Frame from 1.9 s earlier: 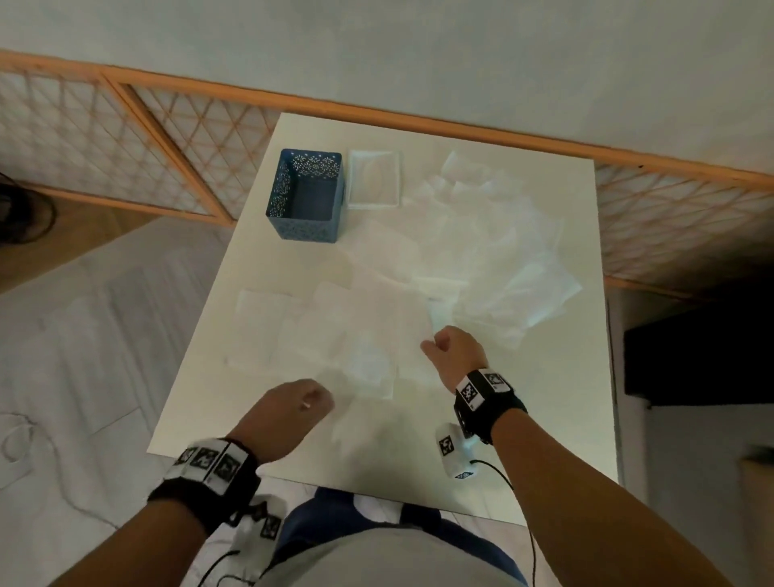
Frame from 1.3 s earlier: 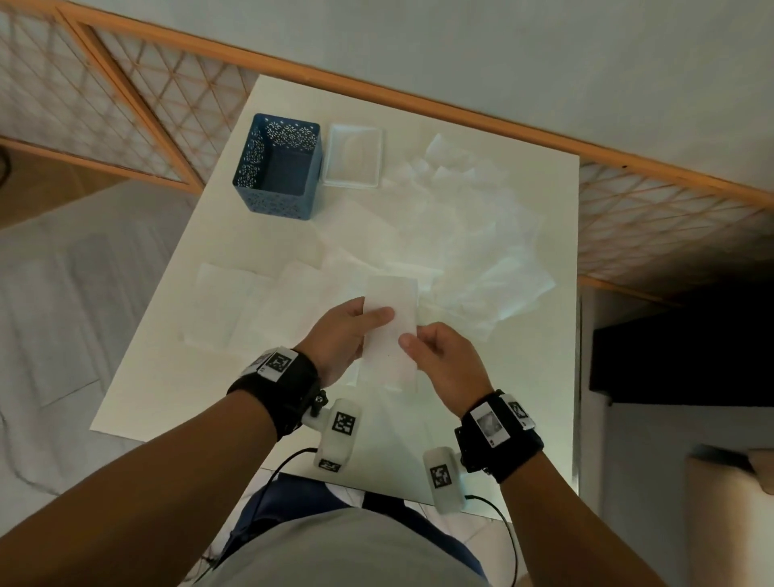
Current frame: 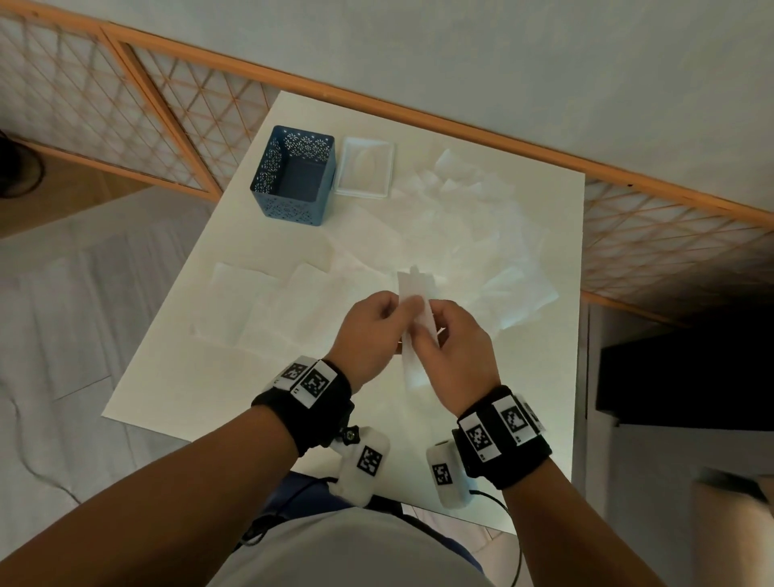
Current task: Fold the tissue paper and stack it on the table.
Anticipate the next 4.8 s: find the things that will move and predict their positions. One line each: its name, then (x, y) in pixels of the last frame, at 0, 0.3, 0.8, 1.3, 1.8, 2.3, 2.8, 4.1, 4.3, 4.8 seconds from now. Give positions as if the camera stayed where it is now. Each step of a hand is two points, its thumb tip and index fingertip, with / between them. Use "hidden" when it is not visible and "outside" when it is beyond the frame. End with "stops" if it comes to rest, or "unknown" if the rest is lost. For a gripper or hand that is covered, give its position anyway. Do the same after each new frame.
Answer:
white tissue sheet: (416, 324) (415, 308) (435, 345) (445, 388) stops
white tissue sheet: hidden hidden hidden hidden (364, 321) (364, 321) (372, 328) (410, 308) (404, 311) (380, 296)
left hand: (418, 296)/(405, 323) (406, 298)/(410, 312) (413, 326)/(414, 333) (391, 365)/(384, 366) (374, 357)/(366, 362) (388, 346)/(384, 334) (386, 323)/(384, 323) (347, 279)/(343, 289) (347, 273)/(342, 288) (366, 257)/(372, 254)
right hand: (416, 320)/(417, 310) (400, 342)/(410, 316) (450, 347)/(443, 351) (456, 404)/(461, 408) (454, 395)/(471, 417) (441, 413)/(461, 429) (422, 391)/(433, 397) (473, 280)/(470, 290) (467, 284)/(461, 292) (445, 301)/(468, 291)

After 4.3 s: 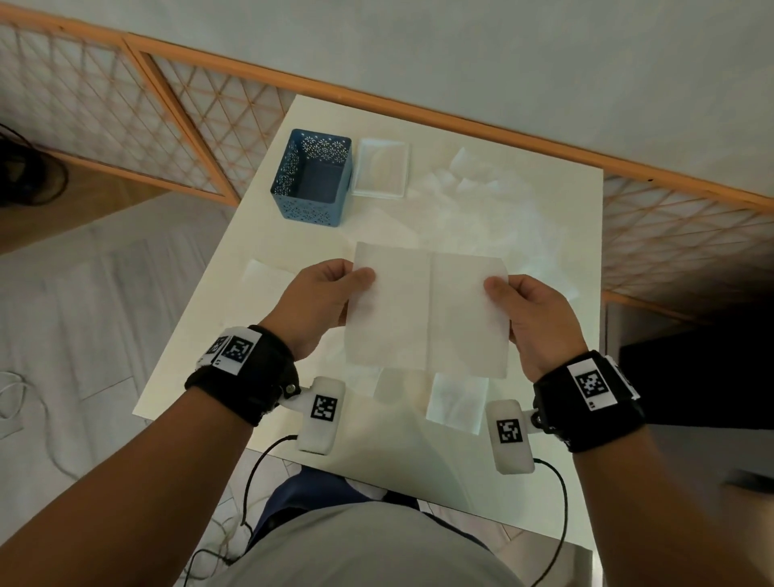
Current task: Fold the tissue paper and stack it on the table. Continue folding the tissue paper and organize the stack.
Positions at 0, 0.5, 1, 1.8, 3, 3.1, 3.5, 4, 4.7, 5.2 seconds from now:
white tissue sheet: (428, 310) (406, 294) (435, 304) (451, 379) (477, 378) (460, 391) stops
white tissue sheet: hidden hidden hidden (349, 315) (349, 315) (349, 315) (349, 315) (370, 319) (336, 291) (375, 290)
left hand: (372, 273)/(367, 287) (391, 257)/(396, 253) (423, 270)/(431, 278) (436, 356)/(433, 352) (448, 356)/(437, 361) (434, 350)/(424, 355) (373, 329)/(353, 313) (369, 313)/(363, 324) (336, 268)/(325, 292) (350, 263)/(353, 267)
right hand: (490, 282)/(485, 290) (469, 299)/(490, 289) (466, 284)/(452, 289) (472, 373)/(471, 370) (491, 378)/(488, 383) (491, 378)/(493, 382) (477, 378)/(483, 386) (457, 383)/(464, 389) (400, 318)/(408, 325) (413, 280)/(397, 285)

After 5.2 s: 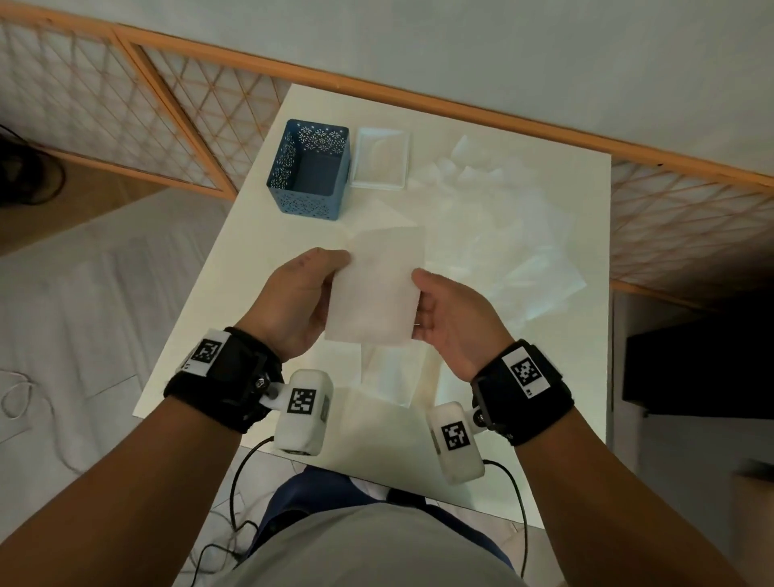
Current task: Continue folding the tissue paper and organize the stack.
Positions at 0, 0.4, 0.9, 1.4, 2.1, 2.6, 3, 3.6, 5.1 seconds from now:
white tissue sheet: (375, 286) (401, 302) (445, 338) (480, 369) (490, 377) (480, 376) (466, 398) stops
white tissue sheet: (392, 369) (392, 369) (392, 369) (392, 369) (392, 369) (392, 369) (392, 369) (399, 347) (438, 304)
left hand: (348, 258)/(351, 262) (366, 272)/(370, 285) (446, 323)/(429, 344) (462, 364)/(469, 372) (465, 366)/(452, 375) (452, 368)/(440, 371) (417, 356)/(408, 360) (417, 370)/(404, 357) (370, 263)/(390, 281)
right hand: (415, 274)/(398, 281) (423, 302)/(417, 309) (434, 337)/(445, 354) (497, 369)/(497, 378) (497, 384)/(498, 388) (486, 389)/(491, 397) (484, 387)/(497, 404) (468, 415)/(481, 429) (459, 277)/(448, 276)

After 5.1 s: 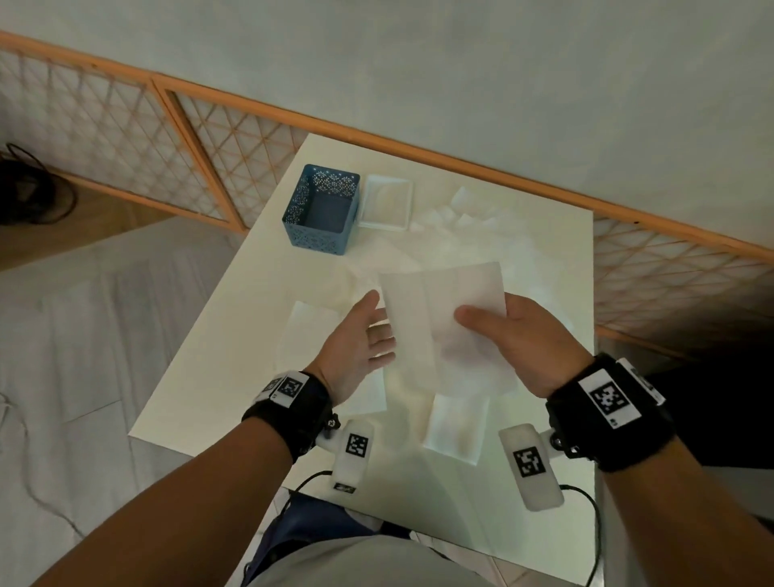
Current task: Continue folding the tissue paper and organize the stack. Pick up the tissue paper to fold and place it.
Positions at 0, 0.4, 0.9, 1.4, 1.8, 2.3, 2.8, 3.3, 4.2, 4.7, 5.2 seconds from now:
white tissue sheet: (445, 329) (449, 336) (447, 332) (445, 320) (444, 349) (444, 378) (447, 410) (463, 410) (457, 424) stops
left hand: (379, 294)/(394, 312) (406, 311)/(405, 314) (430, 308)/(435, 318) (472, 321)/(451, 319) (433, 343)/(447, 338) (429, 358)/(437, 356) (442, 372)/(431, 380) (461, 387)/(447, 386) (405, 411)/(398, 406) (369, 425)/(363, 422) (374, 402)/(370, 402)
right hand: (461, 310)/(450, 309) (491, 318)/(490, 317) (466, 327)/(471, 312) (435, 355)/(441, 345) (451, 372)/(451, 337) (465, 383)/(458, 387) (479, 420)/(469, 423) (480, 421)/(481, 425) (481, 380)/(490, 383) (398, 299)/(406, 286) (414, 278)/(415, 291)

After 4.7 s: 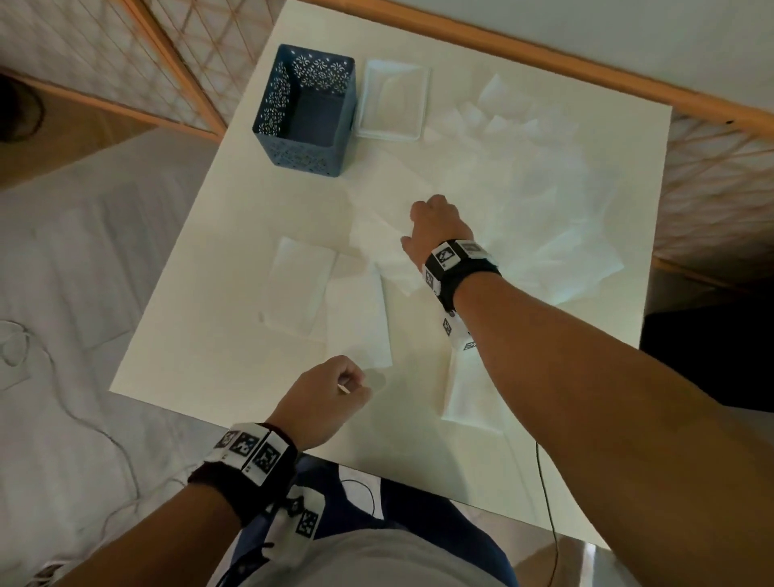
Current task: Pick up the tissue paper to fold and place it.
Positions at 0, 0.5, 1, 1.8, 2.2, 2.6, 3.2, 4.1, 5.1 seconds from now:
white tissue sheet: (405, 200) (401, 202) (418, 217) (448, 286) (408, 297) (380, 306) (351, 296) (383, 233) (436, 264)
left hand: (369, 388)/(362, 385) (374, 364)/(370, 363) (431, 239)/(430, 269) (395, 271)/(388, 267) (362, 278)/(347, 275) (339, 286)/(324, 267) (330, 290)/(321, 271) (263, 173)/(336, 224) (397, 265)/(396, 256)
right hand: (406, 235)/(416, 217) (426, 208)/(427, 224) (464, 269)/(474, 277) (500, 268)/(501, 268) (458, 252)/(459, 255) (426, 289)/(438, 271) (384, 275)/(378, 243) (447, 220)/(447, 225) (481, 284)/(483, 258)

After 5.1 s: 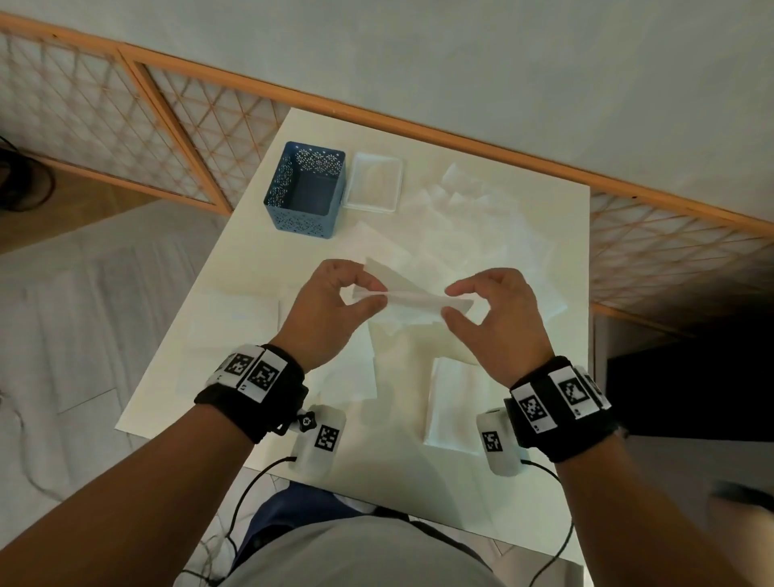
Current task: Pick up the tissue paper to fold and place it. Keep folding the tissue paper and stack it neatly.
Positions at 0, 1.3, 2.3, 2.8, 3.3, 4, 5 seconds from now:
white tissue sheet: (411, 297) (463, 401) (464, 416) stops
white tissue sheet: (345, 361) (345, 361) (345, 361) (345, 361) (332, 334) (438, 315) (455, 350)
left hand: (383, 299)/(382, 290) (366, 370)/(360, 365) (423, 395)/(415, 395) (323, 378)/(333, 343) (342, 328)/(344, 328) (397, 280)/(407, 281) (412, 323)/(419, 297)
right hand: (446, 312)/(446, 293) (477, 408)/(482, 408) (486, 420)/(494, 417) (470, 415)/(477, 411) (459, 401)/(462, 400) (463, 293)/(412, 329) (487, 319)/(479, 305)

